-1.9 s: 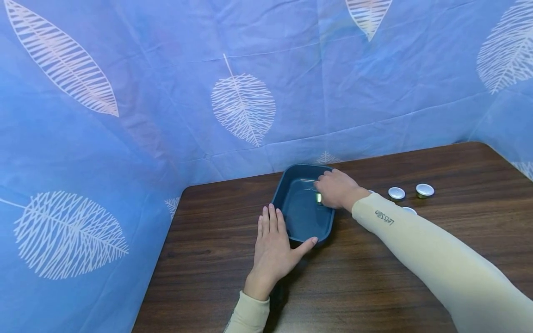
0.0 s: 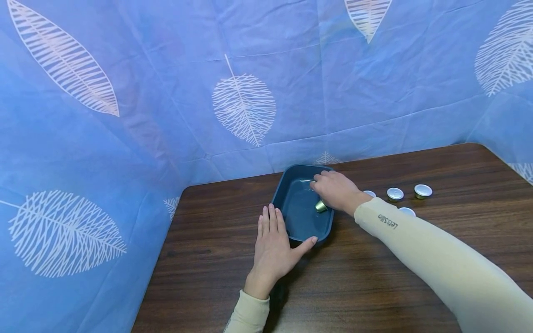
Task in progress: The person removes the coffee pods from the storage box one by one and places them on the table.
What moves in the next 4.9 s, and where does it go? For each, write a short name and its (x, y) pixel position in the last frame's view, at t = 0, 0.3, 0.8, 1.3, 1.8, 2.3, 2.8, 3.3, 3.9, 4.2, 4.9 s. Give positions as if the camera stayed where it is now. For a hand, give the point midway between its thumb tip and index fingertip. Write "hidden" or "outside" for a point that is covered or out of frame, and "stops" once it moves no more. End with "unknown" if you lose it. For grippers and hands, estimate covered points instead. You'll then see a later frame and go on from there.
gold coffee pod with silver lid: hidden hidden hidden (339, 176) (359, 175) (377, 181) (401, 186) (416, 195) (426, 199) (431, 195) (442, 189)
right hand: (321, 192) (321, 189) (329, 182) (348, 179) (367, 180) (386, 186) (409, 193) (426, 202) (437, 206) (441, 203) (454, 193)

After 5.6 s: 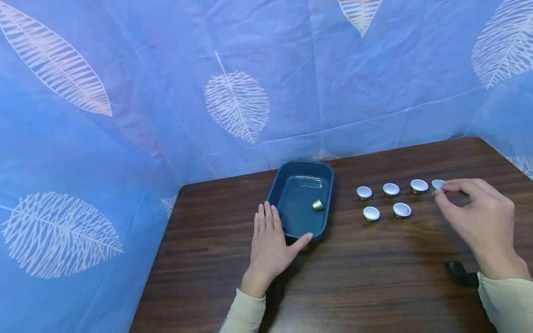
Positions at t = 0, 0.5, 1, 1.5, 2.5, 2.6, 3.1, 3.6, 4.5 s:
gold coffee pod with silver lid: (437, 186) (428, 205) (427, 207) (427, 206) (424, 203) (423, 203) (423, 202) (426, 203) (427, 207)
right hand: (450, 190) (438, 212) (438, 216) (437, 214) (433, 209) (433, 210) (433, 210) (436, 210) (439, 210)

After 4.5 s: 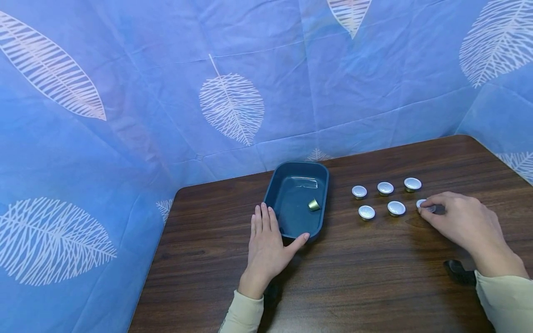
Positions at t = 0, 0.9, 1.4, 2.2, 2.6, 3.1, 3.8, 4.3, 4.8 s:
right hand: (433, 208) (369, 193) (328, 194) (313, 203) (315, 207) stops

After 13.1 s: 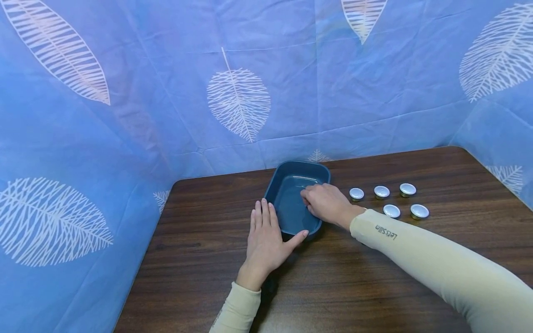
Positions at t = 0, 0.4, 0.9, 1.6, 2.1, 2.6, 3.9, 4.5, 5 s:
gold coffee pod with silver lid: hidden hidden (307, 203) (308, 204) (308, 204) (308, 203) (324, 177) (357, 164) (367, 167)
right hand: (313, 207) (313, 207) (311, 206) (311, 202) (311, 205) (311, 206) (329, 179) (359, 167) (371, 170)

